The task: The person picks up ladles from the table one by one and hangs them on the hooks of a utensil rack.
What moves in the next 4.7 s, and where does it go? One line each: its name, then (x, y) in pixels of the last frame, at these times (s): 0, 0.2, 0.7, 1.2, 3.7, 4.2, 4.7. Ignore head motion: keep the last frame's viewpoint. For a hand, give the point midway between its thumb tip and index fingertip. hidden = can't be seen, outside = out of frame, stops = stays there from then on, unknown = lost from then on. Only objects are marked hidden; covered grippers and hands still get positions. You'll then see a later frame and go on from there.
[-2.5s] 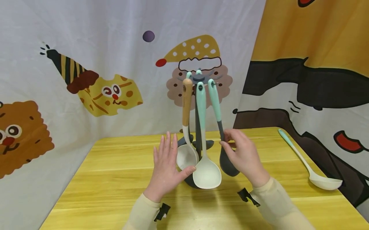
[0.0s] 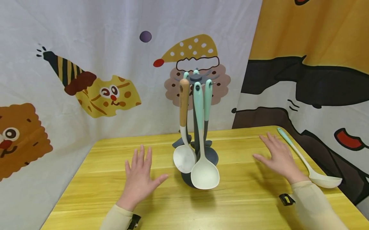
cream ladle with mint handle: (303, 160) (303, 160) (303, 160) (303, 160) hidden (295, 153) (288, 150)
right hand: (259, 146) (264, 147) (276, 148) (287, 153) unknown

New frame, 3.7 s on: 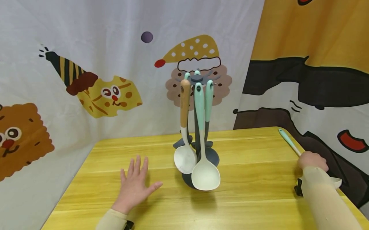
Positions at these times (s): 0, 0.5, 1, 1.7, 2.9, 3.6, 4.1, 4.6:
cream ladle with mint handle: hidden (297, 154) (291, 152) (279, 137) (248, 118) (236, 119) (228, 119) hidden
left hand: (154, 170) (158, 170) (160, 169) (162, 167) unknown

